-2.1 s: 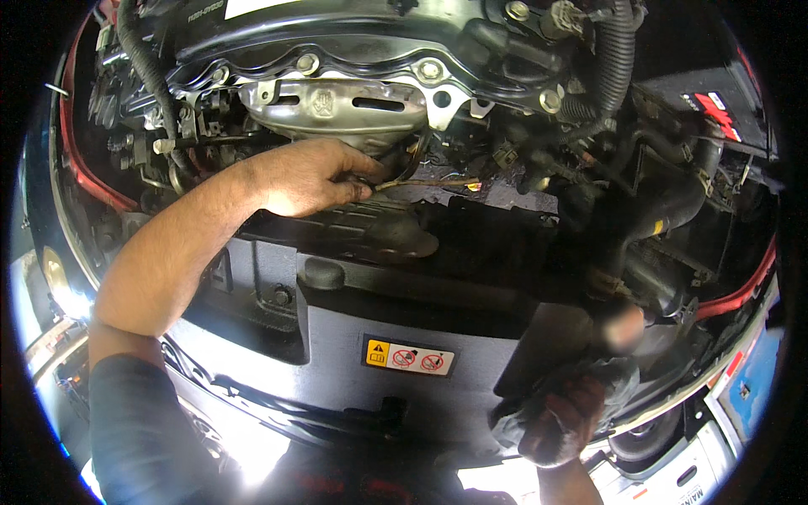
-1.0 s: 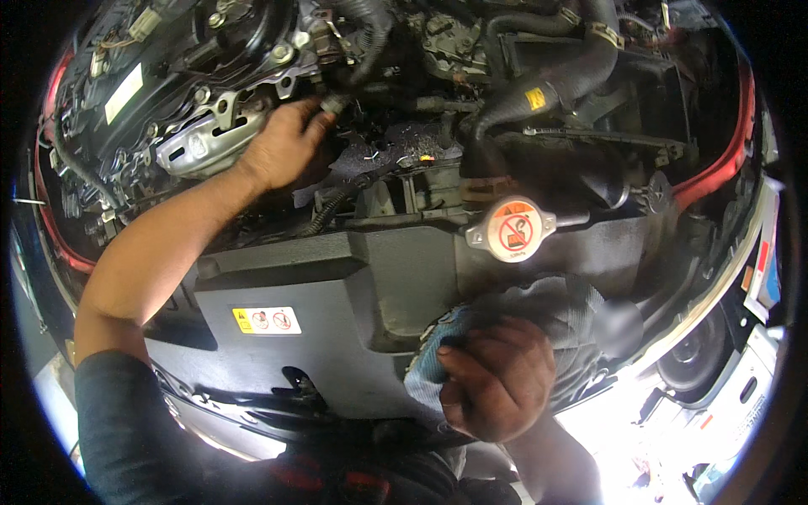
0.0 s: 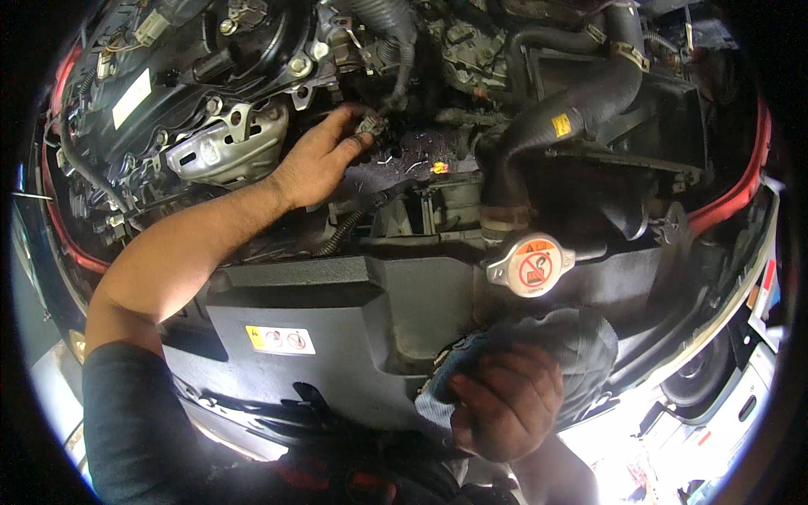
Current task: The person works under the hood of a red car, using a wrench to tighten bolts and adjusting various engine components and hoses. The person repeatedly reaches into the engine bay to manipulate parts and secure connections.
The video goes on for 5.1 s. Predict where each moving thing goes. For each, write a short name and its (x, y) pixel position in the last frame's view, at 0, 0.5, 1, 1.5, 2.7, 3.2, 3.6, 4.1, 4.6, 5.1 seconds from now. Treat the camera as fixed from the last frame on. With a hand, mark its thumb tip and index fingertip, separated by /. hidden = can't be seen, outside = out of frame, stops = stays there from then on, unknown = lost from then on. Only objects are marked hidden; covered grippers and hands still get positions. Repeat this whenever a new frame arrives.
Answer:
sensor cable with gray connector: (366, 129) (371, 125) (372, 154) (359, 167) (355, 158) (355, 158) (353, 162) (345, 164) (357, 157) (352, 164)
left hand: (366, 131)/(360, 113) (369, 127)/(364, 115) (361, 154)/(356, 131) (334, 166)/(323, 139) (294, 165)/(290, 144) (295, 162)/(292, 148) (290, 156)/(289, 141) (254, 172)/(274, 158) (273, 205)/(278, 201) (281, 188)/(280, 181)
right hand: (454, 402)/(453, 382) (455, 403)/(460, 378) (459, 400)/(460, 373) (458, 402)/(463, 372) (466, 398)/(462, 373) (475, 391)/(483, 372) (482, 395)/(496, 376) (403, 119)/(415, 116) (401, 121)/(409, 122) (397, 123)/(404, 129)

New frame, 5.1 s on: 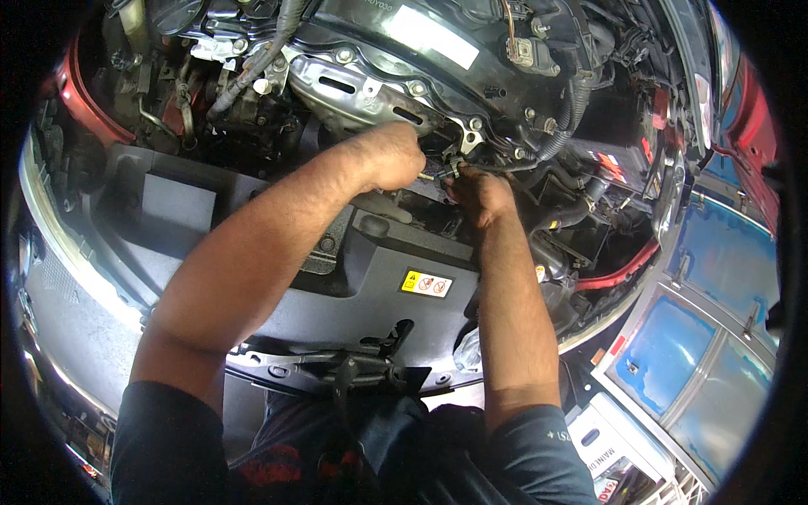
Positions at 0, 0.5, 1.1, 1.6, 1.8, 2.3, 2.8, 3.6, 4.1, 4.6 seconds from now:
left hand: (406, 171)/(389, 157) (410, 188)/(404, 192) (412, 203)/(406, 180) (386, 144)/(377, 141) (372, 121)/(352, 122) (367, 149)/(360, 126) (361, 163)/(358, 125) (359, 158)/(347, 151) (364, 157)/(358, 144) (365, 162)/(363, 155)
right hand: (462, 164)/(456, 166) (459, 162)/(458, 166) (460, 156)/(461, 165) (490, 230)/(486, 220) (384, 393)/(372, 385) (357, 420)/(346, 417) (347, 422)/(341, 414) (331, 419)/(313, 411) (323, 420)/(312, 412) (325, 423)/(317, 413)

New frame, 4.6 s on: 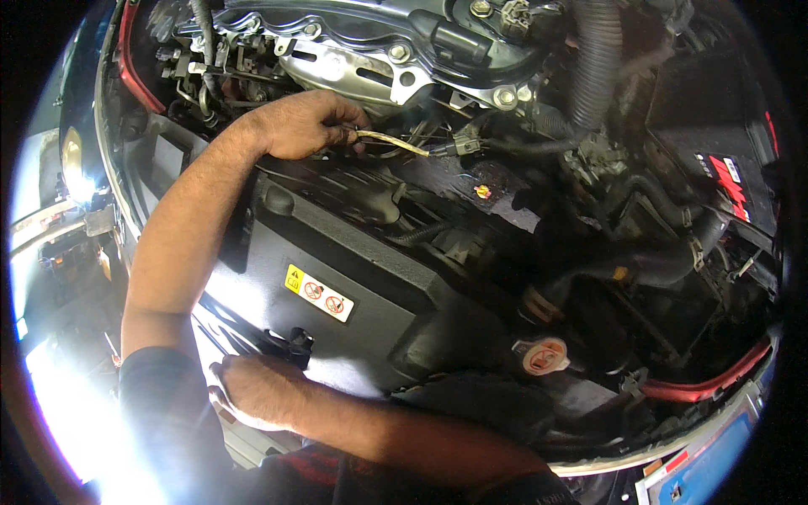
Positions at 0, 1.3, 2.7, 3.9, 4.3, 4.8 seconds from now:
metal ratchet wrench: hidden hidden (766, 314) (513, 184) (520, 173) (516, 169)
sensor cable with gray connector: (428, 153) (446, 152) (427, 139) (438, 148) (444, 144) (443, 143)
left hand: (351, 141)/(360, 136) (382, 130)/(392, 129) (382, 125)/(382, 106) (466, 136)/(482, 141) (475, 136)/(488, 137) (468, 145)/(482, 141)
right hand: (217, 389)/(227, 381) (540, 159)/(526, 154) (761, 314)/(767, 300) (558, 241)/(564, 237) (539, 200)/(541, 193) (544, 209)/(537, 192)

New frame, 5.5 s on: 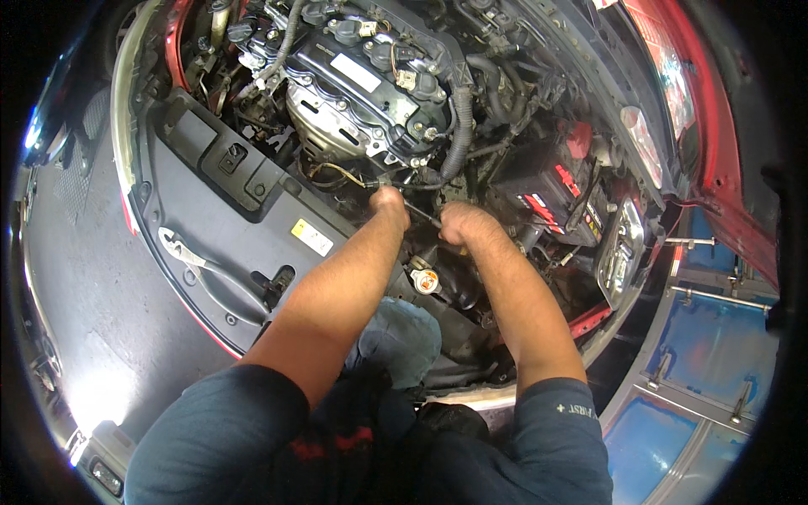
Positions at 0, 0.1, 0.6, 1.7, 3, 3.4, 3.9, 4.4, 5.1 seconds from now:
metal ratchet wrench: (424, 216) (418, 205) (416, 209) (406, 195) (525, 252) (620, 246) hidden hidden hidden
left hand: (386, 189)/(391, 192) (388, 190)/(392, 189) (388, 191)/(399, 188) (386, 190)/(396, 195) (367, 188)/(373, 186) (188, 222)/(195, 206) (215, 199)/(221, 191) (333, 176)/(344, 164) (330, 177)/(336, 174)
right hand: (449, 236)/(452, 232) (431, 223)/(436, 219) (430, 223)/(430, 221) (409, 222)/(419, 213) (539, 294)/(533, 279) (618, 253)/(620, 255) (615, 253)/(624, 249) (390, 198)/(392, 200) (386, 190)/(379, 195)

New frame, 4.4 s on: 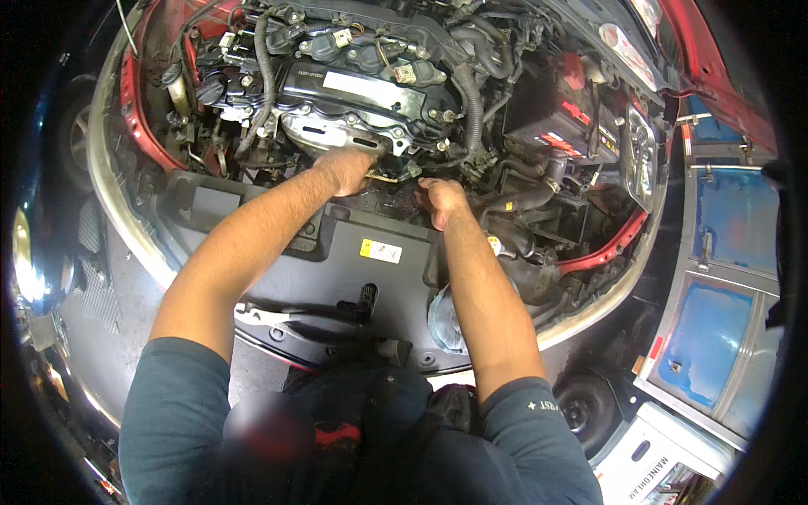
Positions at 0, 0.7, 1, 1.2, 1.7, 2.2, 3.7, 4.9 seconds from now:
sensor cable with gray connector: (396, 179) (399, 181) (390, 181) (391, 180) (384, 174) (382, 174) (361, 175) (394, 179)
left hand: (362, 183)/(366, 167) (359, 185)/(363, 179) (362, 183)/(366, 175) (363, 179)/(368, 171) (370, 177)/(366, 174) (370, 177)/(363, 177) (340, 183)/(336, 179) (346, 180)/(340, 179)
right hand: (421, 181)/(422, 182) (415, 175)/(409, 182) (396, 187)/(401, 185) (392, 187)/(397, 170) (389, 181)/(389, 169) (394, 179)/(390, 173) (368, 182)/(360, 168) (413, 199)/(407, 176)

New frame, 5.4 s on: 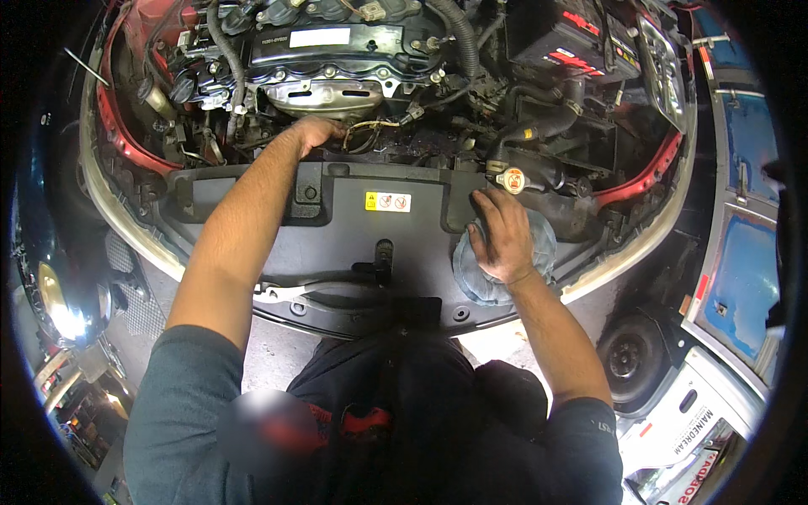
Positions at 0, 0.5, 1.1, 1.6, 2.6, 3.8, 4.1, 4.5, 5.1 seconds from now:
sensor cable with gray connector: (398, 122) (397, 124) (397, 124) (397, 124) (397, 124) (399, 124) (397, 121) (414, 103) (389, 118)
left hand: (344, 134)/(346, 130) (332, 135)/(330, 133) (258, 177)/(261, 164) (250, 171)/(251, 173) (366, 124)/(363, 115) (377, 120)/(370, 118) (379, 122)/(374, 120) (408, 104)/(400, 103) (428, 95)/(412, 104)
right hand: (477, 228)/(480, 195) (478, 228)/(479, 201) (494, 233)/(499, 204) (493, 235)/(498, 207) (469, 229)/(474, 203) (469, 228)/(475, 201) (466, 231)/(473, 201) (466, 229)/(471, 201) (466, 230)/(463, 210)

